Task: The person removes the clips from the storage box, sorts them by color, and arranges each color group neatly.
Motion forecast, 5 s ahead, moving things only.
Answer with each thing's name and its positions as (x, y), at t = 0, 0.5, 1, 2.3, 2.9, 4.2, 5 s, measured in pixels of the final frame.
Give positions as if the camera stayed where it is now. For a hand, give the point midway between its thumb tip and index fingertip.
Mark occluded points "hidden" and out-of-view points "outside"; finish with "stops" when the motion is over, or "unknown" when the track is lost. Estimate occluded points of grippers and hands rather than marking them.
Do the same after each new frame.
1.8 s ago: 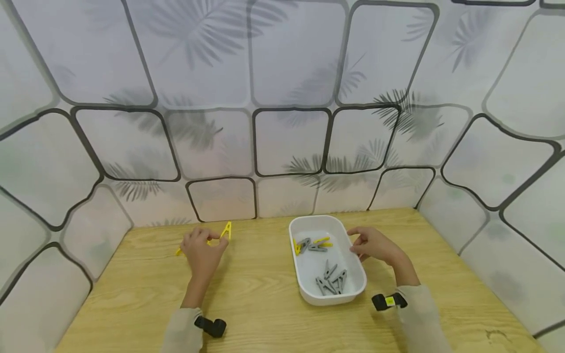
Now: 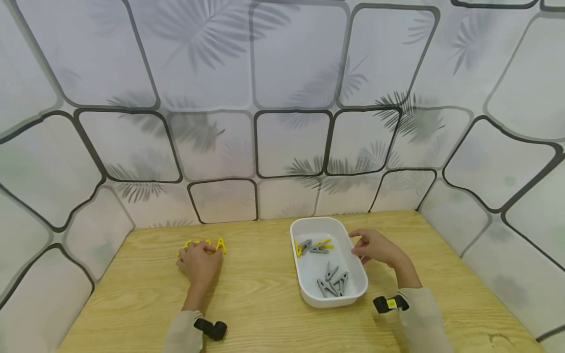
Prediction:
yellow clothespin: (323, 243) (323, 243) (323, 243) (323, 243) (323, 243) hidden (329, 232)
left hand: (217, 251) (217, 250) (216, 250) (305, 220) (332, 231) (330, 244) (330, 236)

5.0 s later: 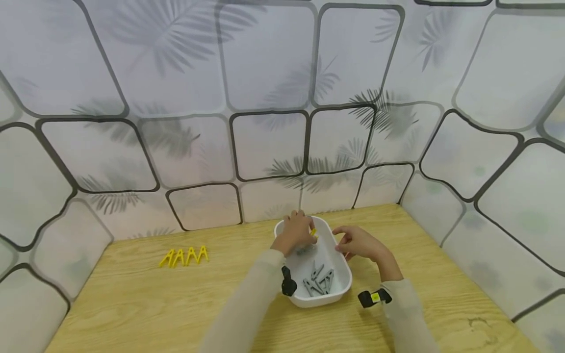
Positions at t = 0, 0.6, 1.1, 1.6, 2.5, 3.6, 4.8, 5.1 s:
yellow clothespin: (313, 231) (306, 223) (261, 214) (220, 233) (208, 247) (210, 250) stops
left hand: (314, 235) (307, 225) (262, 218) (224, 234) (210, 249) (211, 257) (261, 229) (280, 230)

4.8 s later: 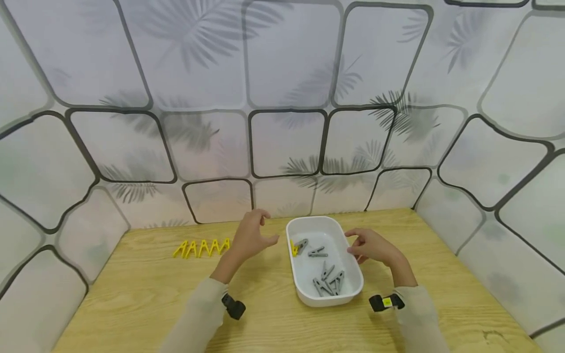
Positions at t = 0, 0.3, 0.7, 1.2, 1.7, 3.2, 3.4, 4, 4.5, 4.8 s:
yellow clothespin: (294, 249) (294, 249) (294, 249) (294, 249) (295, 250) (312, 236) (303, 229) (252, 221) (246, 230) (248, 235)
left hand: (273, 227) (292, 228) (299, 233) (300, 236) (301, 239) (303, 236) (294, 232) (248, 228) (241, 237) (244, 241)

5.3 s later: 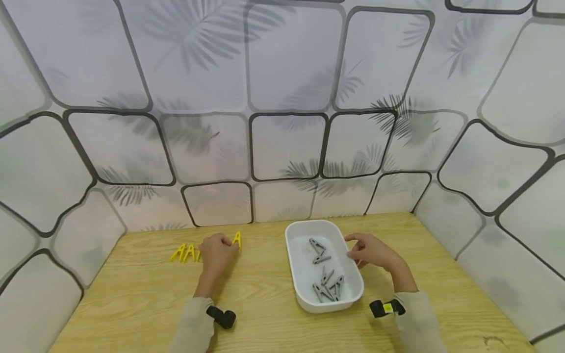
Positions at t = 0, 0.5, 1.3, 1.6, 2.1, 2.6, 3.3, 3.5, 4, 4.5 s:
left hand: (235, 246) (231, 251) (233, 250) (233, 252) (233, 255) (234, 246) (262, 225) (276, 224) (305, 241) (314, 254)

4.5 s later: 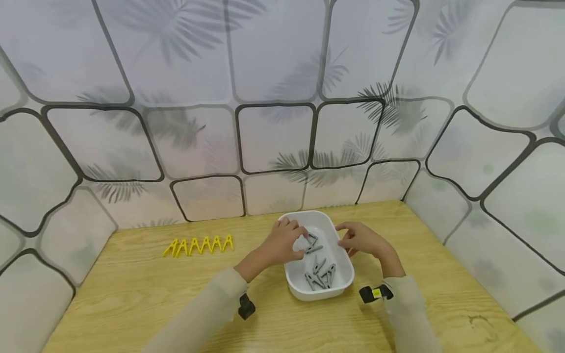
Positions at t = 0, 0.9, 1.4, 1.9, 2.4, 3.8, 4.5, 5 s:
gray clothespin: (311, 280) (311, 280) (311, 280) (312, 280) (312, 280) (308, 253) (281, 227) (235, 220)
left hand: (305, 245) (311, 274) (308, 276) (308, 276) (309, 279) (304, 252) (276, 228) (230, 223)

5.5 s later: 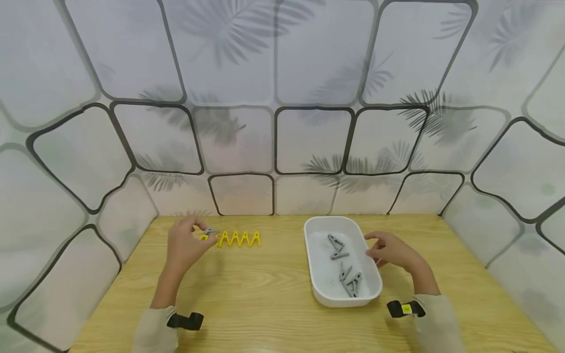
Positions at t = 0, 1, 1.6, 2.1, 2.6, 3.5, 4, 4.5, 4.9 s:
gray clothespin: (211, 231) (191, 250) (193, 248) (196, 249) (198, 250) (197, 254) stops
left hand: (209, 234) (192, 253) (195, 252) (197, 252) (198, 252) (212, 239) (280, 225) (332, 233) (341, 240)

